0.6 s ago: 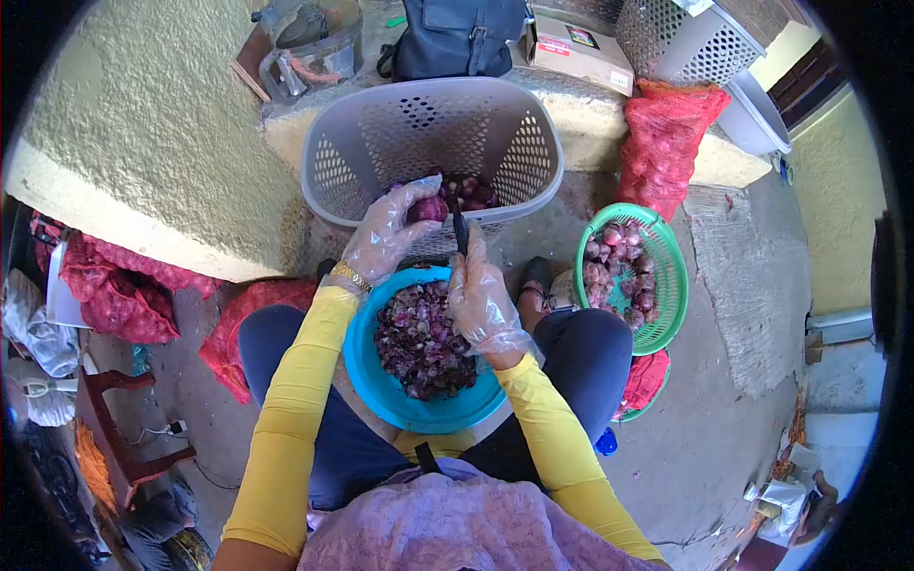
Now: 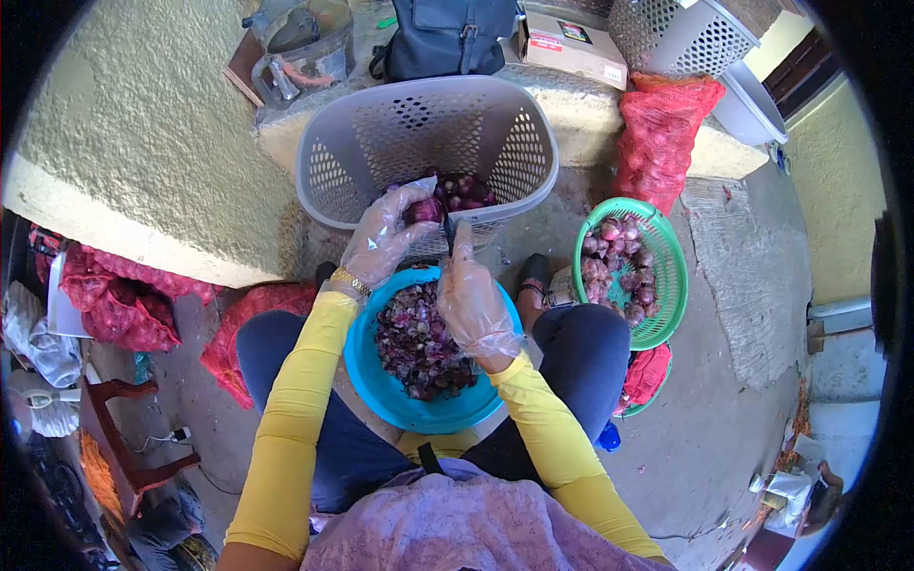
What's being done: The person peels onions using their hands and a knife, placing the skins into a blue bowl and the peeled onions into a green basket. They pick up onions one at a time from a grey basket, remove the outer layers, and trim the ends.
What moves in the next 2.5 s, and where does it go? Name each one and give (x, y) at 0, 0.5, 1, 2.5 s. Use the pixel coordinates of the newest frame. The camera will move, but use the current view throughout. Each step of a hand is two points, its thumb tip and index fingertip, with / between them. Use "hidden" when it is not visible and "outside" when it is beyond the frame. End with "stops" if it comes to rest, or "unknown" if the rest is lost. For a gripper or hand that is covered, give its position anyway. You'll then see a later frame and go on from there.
right hand: (447, 266)/(469, 226) (446, 276)/(467, 223) (438, 264)/(461, 226) (438, 259)/(450, 239)

